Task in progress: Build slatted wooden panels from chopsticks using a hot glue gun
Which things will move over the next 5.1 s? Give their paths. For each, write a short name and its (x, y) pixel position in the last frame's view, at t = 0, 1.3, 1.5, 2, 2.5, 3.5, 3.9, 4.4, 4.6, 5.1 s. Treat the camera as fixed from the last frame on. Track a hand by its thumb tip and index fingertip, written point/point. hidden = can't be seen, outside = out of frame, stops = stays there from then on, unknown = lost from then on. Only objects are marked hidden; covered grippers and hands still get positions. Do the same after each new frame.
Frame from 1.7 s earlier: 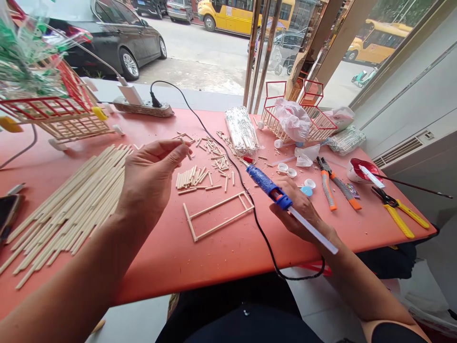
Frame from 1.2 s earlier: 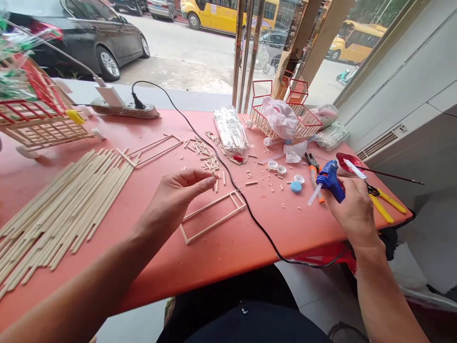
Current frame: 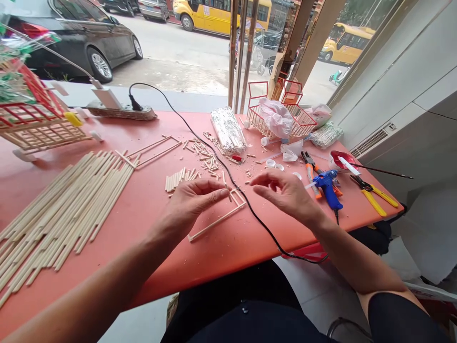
rectangular chopstick frame with rungs: (216, 212) (212, 208) (209, 208) (210, 211) (207, 211) (209, 209) (217, 196) (224, 194) stops
short wooden stick piece: (231, 191) hidden hidden hidden hidden hidden (223, 180) (227, 178) (229, 178) (225, 180)
left hand: (236, 190)/(229, 191) (214, 195)/(213, 199) (218, 192)/(218, 196) (222, 195)/(218, 200) (222, 197)/(216, 200) (223, 196)/(216, 201) (219, 185)/(212, 187) (228, 186)/(216, 187) (231, 187)/(218, 188) (232, 186)/(228, 185)
right hand: (253, 185)/(254, 187) (232, 194)/(235, 198) (232, 193)/(235, 198) (230, 194)/(234, 198) (228, 193)/(232, 196) (229, 191)/(233, 194) (238, 173)/(240, 185) (228, 186)/(230, 194) stops

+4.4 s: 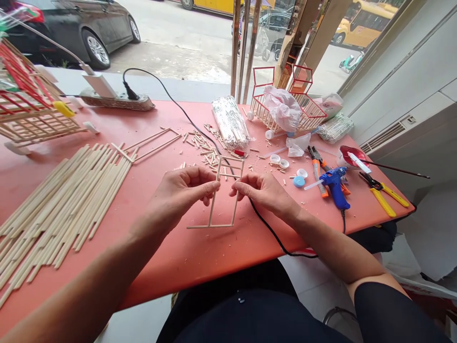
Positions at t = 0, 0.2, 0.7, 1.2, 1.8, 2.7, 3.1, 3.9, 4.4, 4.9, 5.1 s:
rectangular chopstick frame with rungs: (226, 192) (228, 192) (226, 193) (225, 195) (232, 203) (241, 208) (241, 208) (243, 209) (243, 209) (244, 205) (243, 204)
short wooden stick piece: (229, 175) (231, 175) (227, 178) (225, 179) (225, 186) (230, 201) (230, 202) (231, 203) (232, 204) (233, 197) (232, 198)
left hand: (230, 185)/(217, 185) (233, 186)/(220, 186) (234, 185)/(230, 183) (210, 165)/(205, 158) (222, 171)/(218, 171) (229, 194)/(223, 201) (232, 196)/(222, 207) (232, 197)/(220, 208) (233, 198)/(221, 208) (238, 191)/(228, 198) (236, 191)/(230, 192)
right hand: (229, 184)/(232, 192) (232, 181)/(231, 191) (229, 182)/(229, 193) (229, 183)/(228, 193) (231, 183)/(226, 194) (223, 201)/(232, 202) (224, 203)/(233, 203) (226, 203)/(235, 203) (228, 203)/(237, 204) (229, 195)/(236, 199) (228, 194)/(234, 199)

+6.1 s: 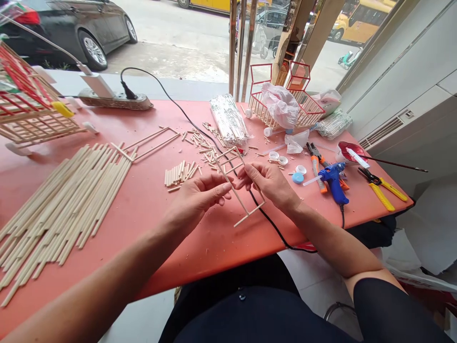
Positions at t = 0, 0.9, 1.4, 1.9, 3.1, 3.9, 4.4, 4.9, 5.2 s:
rectangular chopstick frame with rungs: (240, 183) (236, 196) (238, 197) (236, 198) (231, 194) (223, 204) (218, 209) stops
short wooden stick piece: (234, 169) (239, 179) hidden hidden (235, 178) (234, 189) (234, 199) stops
left hand: (236, 183)/(232, 181) (239, 184)/(232, 196) (239, 186)/(233, 195) (240, 186)/(231, 198) (237, 186)/(228, 197) (229, 194)/(219, 204) (225, 195)/(215, 208) (226, 196)/(221, 207) (225, 196)/(219, 208)
right hand: (241, 164)/(237, 178) (231, 181)/(238, 188) (231, 181)/(237, 190) (228, 185)/(236, 191) (236, 168)/(236, 180) (246, 162)/(249, 174) (238, 192)/(248, 199) (237, 197)/(248, 203) (238, 197)/(249, 203)

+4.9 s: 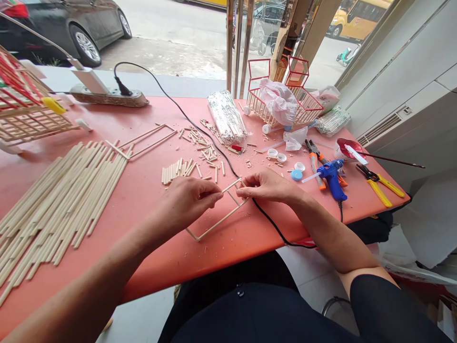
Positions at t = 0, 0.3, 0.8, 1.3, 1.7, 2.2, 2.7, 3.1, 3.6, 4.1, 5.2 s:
left hand: (224, 194)/(220, 204) (223, 194)/(217, 205) (220, 191)/(214, 202) (219, 190)/(212, 203) (226, 194)/(226, 201) (227, 194)/(226, 204) (222, 188)/(219, 196) (225, 186)/(222, 195) (223, 185)/(221, 193) (215, 190)/(215, 198) (187, 166)/(190, 169)
right hand: (236, 194)/(247, 200) (237, 194)/(247, 200) (237, 196)/(247, 201) (234, 195)/(241, 200) (225, 202)/(228, 197) (226, 201)/(230, 201) (232, 197)/(238, 200) (230, 196)/(234, 199) (231, 195)/(235, 203) (238, 179)/(243, 190) (269, 153)/(270, 167)

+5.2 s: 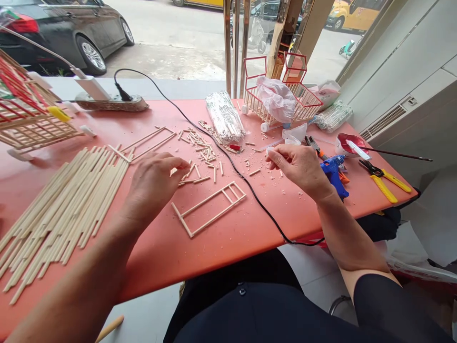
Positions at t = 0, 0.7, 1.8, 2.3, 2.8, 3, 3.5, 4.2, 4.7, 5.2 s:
blue hot glue gun: (333, 173) (333, 173) (333, 171) (334, 173) (349, 136) (269, 141) (235, 164) (258, 145) (253, 161) (251, 166)
short wooden stick piece: hidden hidden (219, 182) (186, 172) (205, 179) (213, 186) (217, 190) (215, 172) (211, 169) (208, 168)
left hand: (186, 167)/(190, 169) (198, 165)/(201, 167) (216, 173)/(209, 180) (188, 168)/(184, 164) (212, 170)/(195, 162) (214, 175)/(195, 173) (220, 181)/(201, 177) (213, 167)/(215, 177) (212, 172)/(213, 174) (210, 173)/(210, 174)
right hand: (267, 151)/(268, 165) (270, 152)/(269, 163) (331, 179)/(339, 175) (328, 180)/(341, 174) (321, 146)/(318, 149) (249, 157)/(252, 160) (214, 190)/(220, 197) (247, 159)/(247, 163) (257, 166)/(249, 190) (254, 172)/(253, 198)

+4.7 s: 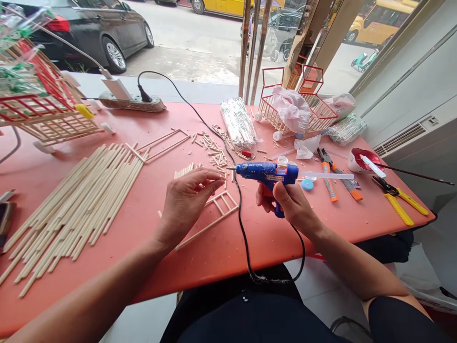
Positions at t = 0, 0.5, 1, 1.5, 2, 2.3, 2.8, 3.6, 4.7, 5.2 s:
blue hot glue gun: (269, 174) (266, 179) (266, 178) (265, 180) (270, 177) (263, 190) (259, 197) stops
short wooden stick piece: (224, 176) (221, 175) (220, 175) (218, 177) (215, 175) (213, 176) (212, 176) (213, 177) hidden (212, 178)
left hand: (224, 180)/(225, 182) (222, 180)/(222, 182) (222, 180)/(221, 182) (220, 180)/(220, 181) (223, 171)/(221, 173) (220, 169)/(216, 172) (219, 165)/(211, 174) (220, 167)/(211, 175) unknown
right hand: (274, 180)/(261, 202) (269, 185)/(264, 210) (268, 184)/(265, 210) (267, 186)/(266, 212) (271, 186)/(261, 205) (258, 205)/(258, 210) (251, 213)/(260, 212) stops

